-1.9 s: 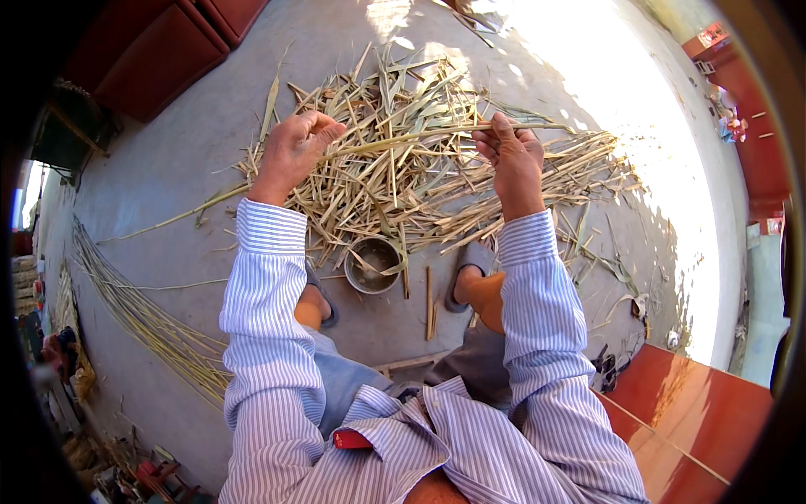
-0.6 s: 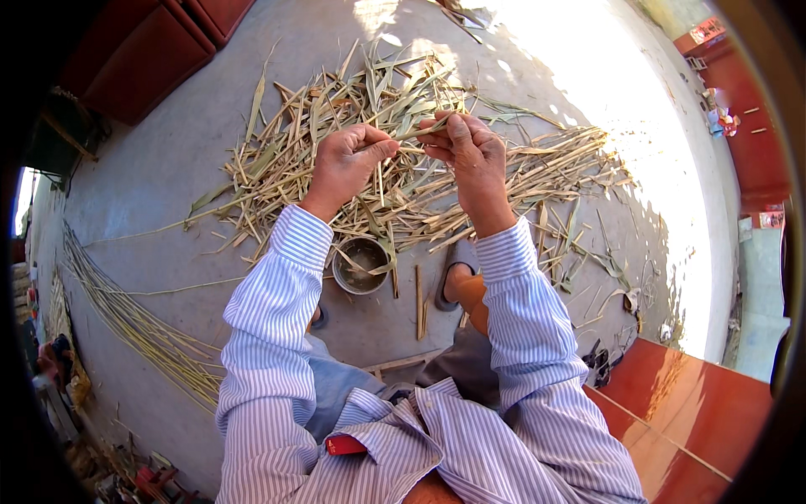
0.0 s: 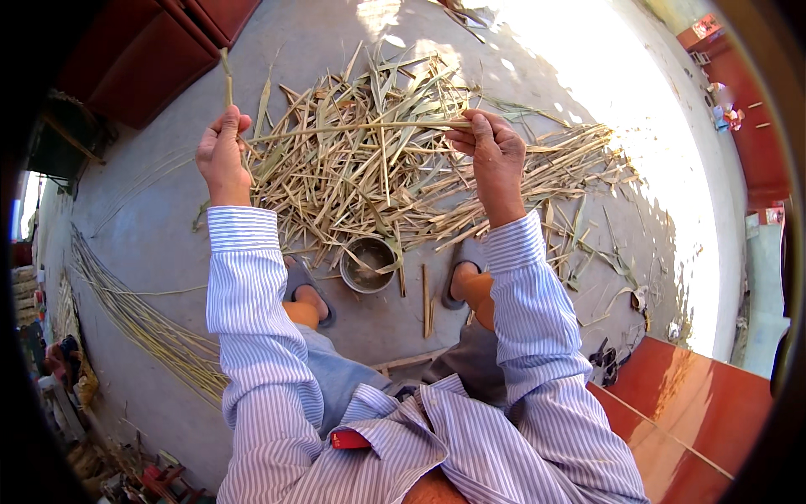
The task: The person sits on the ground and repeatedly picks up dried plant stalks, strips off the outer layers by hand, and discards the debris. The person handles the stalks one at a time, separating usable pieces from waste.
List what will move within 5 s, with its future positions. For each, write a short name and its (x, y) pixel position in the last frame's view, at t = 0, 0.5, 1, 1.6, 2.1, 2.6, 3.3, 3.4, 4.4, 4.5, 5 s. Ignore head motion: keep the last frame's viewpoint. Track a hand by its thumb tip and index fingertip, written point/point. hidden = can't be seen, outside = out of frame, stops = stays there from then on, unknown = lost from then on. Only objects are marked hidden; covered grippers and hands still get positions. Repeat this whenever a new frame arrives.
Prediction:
thin yellow-green reed stalk: (296, 131) (288, 182) (311, 157) (283, 179) (227, 195) (199, 220) (197, 227) (198, 221) (179, 301) (188, 296) (209, 291)
left hand: (236, 108)/(237, 113) (363, 155)/(359, 152) (329, 118)/(313, 111) (366, 148)/(353, 145) (298, 153)/(285, 156) (291, 184)/(278, 180) (247, 157)/(248, 155) (264, 162)/(249, 153) (228, 319)/(229, 313) (237, 314)/(238, 301) (263, 302)/(263, 302)
right hand: (477, 114)/(463, 113) (484, 109)/(469, 108) (451, 121)/(439, 121) (433, 111)/(427, 122) (390, 147)/(407, 149) (327, 150)/(319, 150) (330, 148)/(318, 163) (331, 149)/(321, 164) (370, 257)/(367, 240) (376, 261)/(369, 243) (377, 272)/(376, 250)

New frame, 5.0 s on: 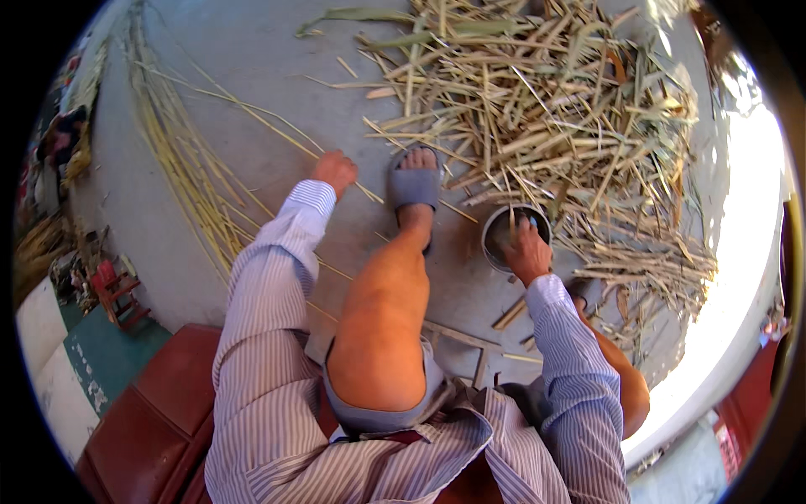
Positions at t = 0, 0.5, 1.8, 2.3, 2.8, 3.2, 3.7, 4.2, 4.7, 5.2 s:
thin yellow-green reed stalk: (271, 126) (215, 227) hidden hidden hidden hidden hidden hidden hidden hidden
long dried reed stalk with leafy tip: hidden hidden (639, 274) (643, 293) (686, 302) (743, 338) (732, 285) (715, 252) (732, 262) (719, 258)
left hand: (339, 176)/(339, 176) (275, 297)/(275, 291) (482, 248)/(485, 242) (531, 248)/(535, 240) (680, 301)/(682, 280) (719, 337)/(732, 320) (712, 297)/(729, 289) (716, 112)/(697, 80) (677, 206)/(670, 190) (712, 264)/(710, 245)
right hand: (505, 243)/(521, 222) (524, 204)/(527, 203) (619, 270)/(617, 279) (634, 288)/(629, 290) (684, 297)/(679, 293) (733, 306)/(730, 290) (743, 281)/(735, 271) (742, 285)/(739, 275) (746, 278)/(741, 267) (745, 278)/(739, 265)

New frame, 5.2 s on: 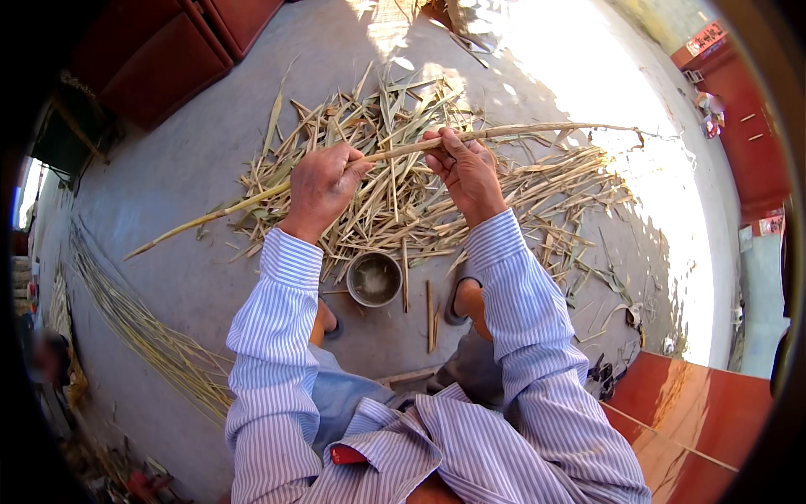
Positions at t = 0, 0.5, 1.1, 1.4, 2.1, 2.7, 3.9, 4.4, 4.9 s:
long dried reed stalk with leafy tip: (390, 154) (373, 149) (384, 153) (378, 152) (391, 163) (385, 152) (427, 152) stops
left hand: (368, 166)/(357, 163) (288, 180)/(277, 174) (372, 167)/(362, 165) (364, 162)/(351, 161) (364, 172)/(355, 171) (322, 174)/(313, 168) (427, 160)/(413, 154) (352, 162)/(343, 168) (398, 161)/(392, 162)
right hand: (454, 127)/(445, 130) (510, 121)/(501, 127) (434, 137)/(423, 131) (467, 121)/(457, 126) (504, 129)/(495, 130) (522, 128)/(515, 134) (483, 135)/(473, 137) (548, 130)/(540, 124) (558, 141)/(548, 141)

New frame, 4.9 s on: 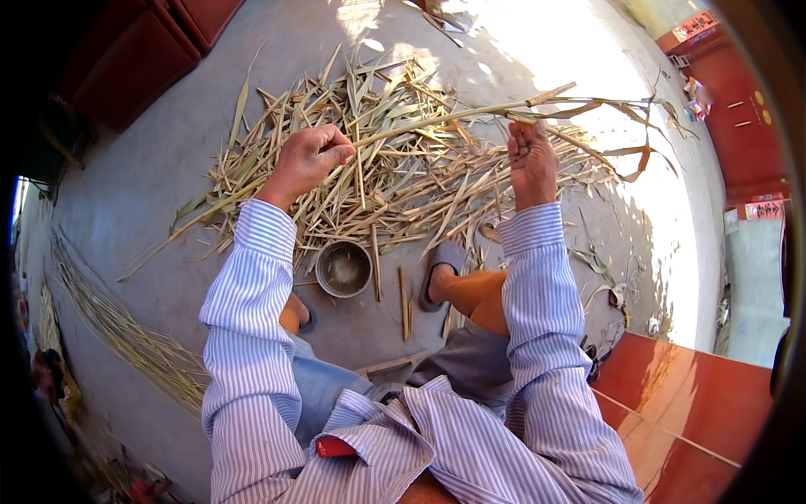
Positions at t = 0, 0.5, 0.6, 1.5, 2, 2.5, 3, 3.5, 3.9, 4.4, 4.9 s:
long dried reed stalk with leafy tip: (390, 132) (418, 133) (417, 135) (394, 140) (378, 147) (359, 146) (390, 149) (397, 138) (397, 133) (401, 144) (404, 136)
left hand: (354, 148)/(348, 150) (390, 149)/(377, 147) (397, 149)/(380, 146) (370, 150)/(362, 147) (393, 145)/(386, 141) (394, 143)/(381, 141) (386, 154)/(380, 155) (388, 147)/(378, 141) (349, 152)/(341, 144) (391, 150)/(382, 145) (398, 146)/(389, 140)
right hand: (531, 120)/(519, 120) (446, 118)/(437, 122) (448, 117)/(441, 124) (485, 117)/(481, 126) (433, 124)/(426, 117) (427, 124)/(421, 130) (420, 141)/(408, 129) (444, 120)/(437, 120) (511, 119)/(501, 129) (468, 135)/(455, 132) (466, 127)/(454, 126)

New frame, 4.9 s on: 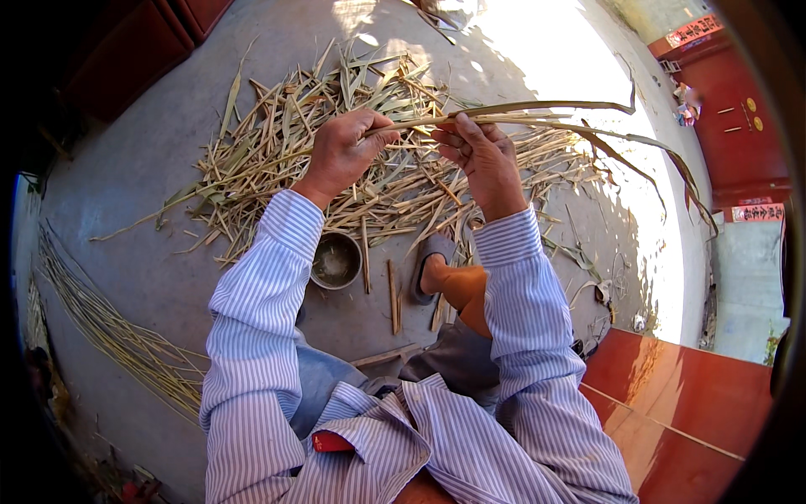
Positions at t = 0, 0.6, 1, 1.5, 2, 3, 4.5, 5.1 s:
long dried reed stalk with leafy tip: (403, 125) (392, 128) (384, 138) (400, 135) (408, 134) (409, 138) (127, 372) hidden
left hand: (397, 134)/(388, 128) (360, 96)/(353, 98) (298, 104)/(282, 97) (358, 148)/(353, 149) (349, 154)/(340, 149) (314, 165)/(307, 164) (130, 370)/(128, 359) (256, 257)/(247, 243)
right hand: (465, 118)/(452, 117) (466, 115)/(452, 120) (484, 118)/(475, 122) (470, 115)/(461, 112) (501, 120)/(495, 119) (509, 132)/(514, 126) (490, 248)/(491, 250) (469, 236)/(481, 227)

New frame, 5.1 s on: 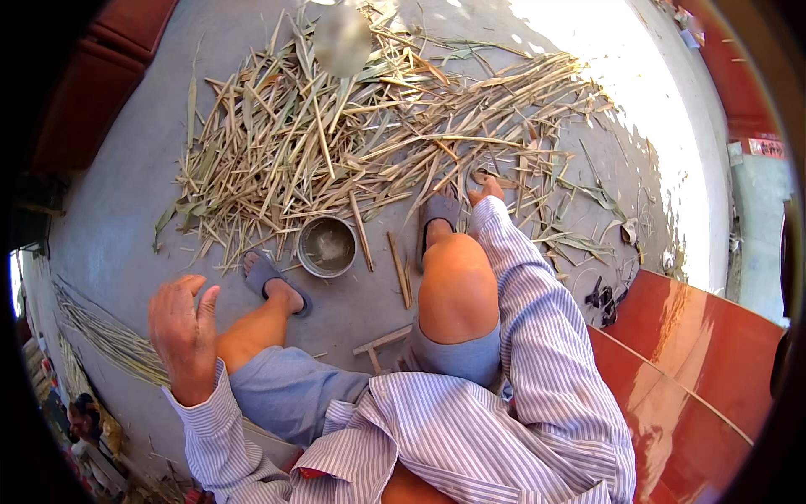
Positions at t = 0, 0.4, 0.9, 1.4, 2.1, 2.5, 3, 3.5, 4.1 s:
slender tan reed stalk: hidden hidden hidden (474, 163) (411, 63) (254, 122) (293, 102) (297, 95) (252, 97)
left hand: (215, 298)/(201, 288) (326, 263)/(319, 252) (316, 272)/(312, 252) (321, 271)/(311, 256) (297, 152)/(279, 145) (206, 175)/(194, 172) (216, 178)/(213, 183) (210, 171)/(190, 176) (197, 158)/(183, 164)
right hand: (472, 192)/(484, 179) (464, 161)/(464, 143) (543, 228)/(543, 229) (456, 174)/(456, 178) (337, 93)/(334, 94) (337, 58)/(331, 74) (329, 67)/(315, 65) (369, 51)/(358, 65) (454, 47)/(442, 53)

